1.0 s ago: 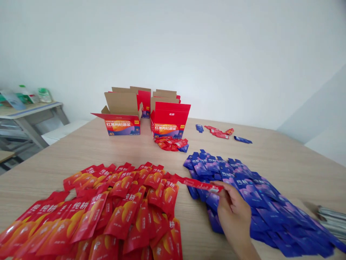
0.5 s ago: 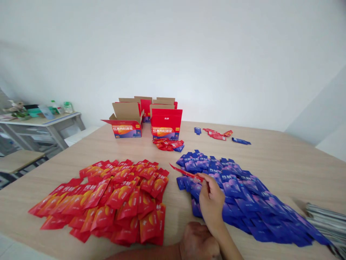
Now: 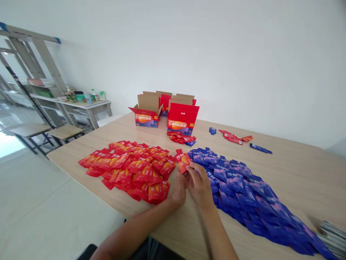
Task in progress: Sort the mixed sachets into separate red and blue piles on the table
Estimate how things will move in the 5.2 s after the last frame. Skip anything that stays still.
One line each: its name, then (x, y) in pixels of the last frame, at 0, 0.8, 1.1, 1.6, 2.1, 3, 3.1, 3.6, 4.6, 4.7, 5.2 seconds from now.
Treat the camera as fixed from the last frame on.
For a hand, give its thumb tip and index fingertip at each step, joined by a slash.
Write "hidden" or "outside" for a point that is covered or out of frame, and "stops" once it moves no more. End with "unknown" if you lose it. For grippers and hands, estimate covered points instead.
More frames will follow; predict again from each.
red sachet: (183, 161) (191, 166) (194, 170) (198, 172) (197, 173) (199, 174) (200, 173) (202, 170) (200, 173) (200, 173) (199, 169)
left hand: (179, 172)/(188, 171) (198, 175)/(191, 177) (201, 178)/(192, 180) (200, 178)/(193, 179) (200, 179)/(192, 181) (199, 178)/(193, 181) (200, 178)/(193, 181) (192, 174)/(194, 173) (199, 181)/(193, 170) (200, 182)/(194, 170) (198, 178)/(195, 179)

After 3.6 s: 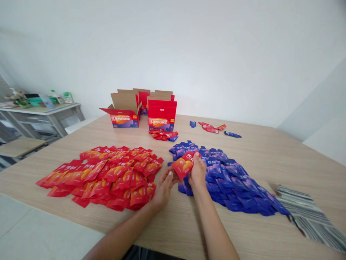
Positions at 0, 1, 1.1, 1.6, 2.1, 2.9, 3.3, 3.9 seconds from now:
red sachet: (184, 165) (183, 168) (182, 168) (181, 164) (178, 165) (174, 158) (170, 158) (167, 159)
left hand: (174, 171)/(177, 169) (182, 177)/(175, 167) (182, 177)/(176, 166) (180, 174)/(178, 175) (180, 176)/(173, 178) (172, 171)/(172, 166) (171, 171)/(163, 158) (163, 174)/(170, 162)
right hand: (196, 152)/(192, 161) (189, 152)/(188, 160) (188, 152)/(187, 160) (184, 154)/(186, 161) (182, 156)/(182, 164) (175, 158)/(174, 163) (170, 160)/(170, 162) (169, 161)/(166, 162)

